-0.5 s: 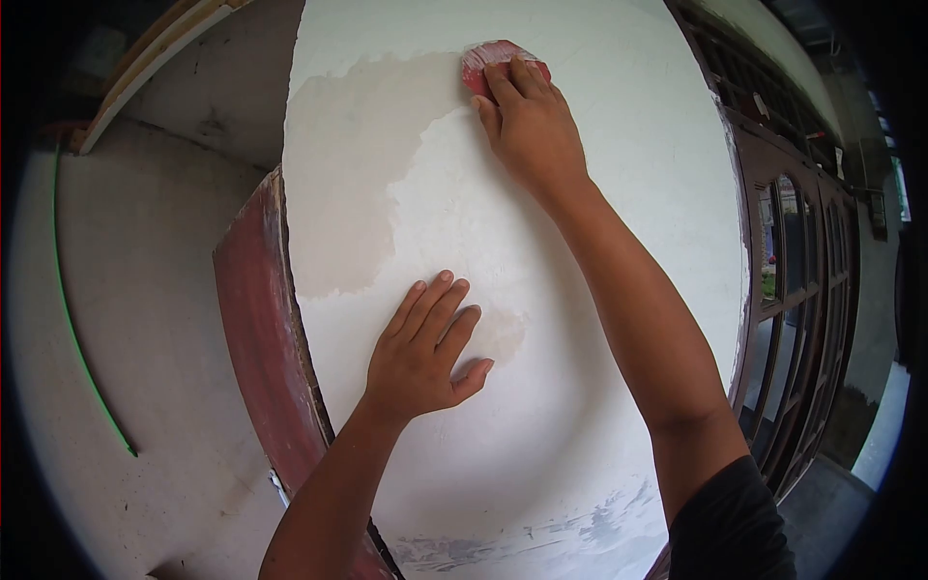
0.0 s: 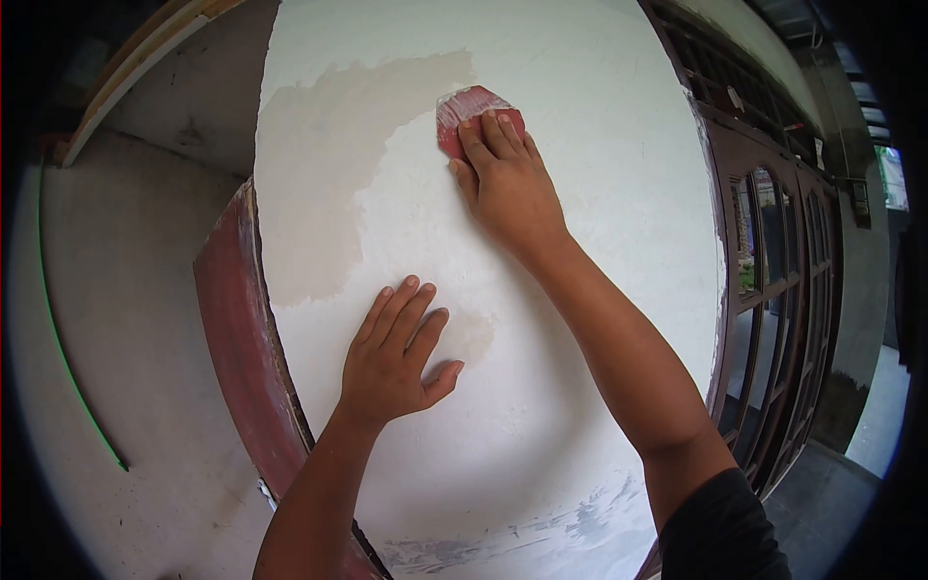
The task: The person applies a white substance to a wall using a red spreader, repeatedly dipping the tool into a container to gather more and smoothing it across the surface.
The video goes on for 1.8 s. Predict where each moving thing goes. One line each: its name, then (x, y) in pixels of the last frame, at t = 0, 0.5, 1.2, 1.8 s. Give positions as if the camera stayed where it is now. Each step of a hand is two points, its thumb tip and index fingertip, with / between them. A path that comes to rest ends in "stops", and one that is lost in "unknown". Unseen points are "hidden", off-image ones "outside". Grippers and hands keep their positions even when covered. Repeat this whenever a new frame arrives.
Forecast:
red plastic spreader: (477, 120) (566, 312) outside outside
left hand: (448, 358)/(439, 315) (444, 358)/(437, 315) outside outside
right hand: (458, 160)/(471, 125) (583, 341)/(571, 316) outside outside

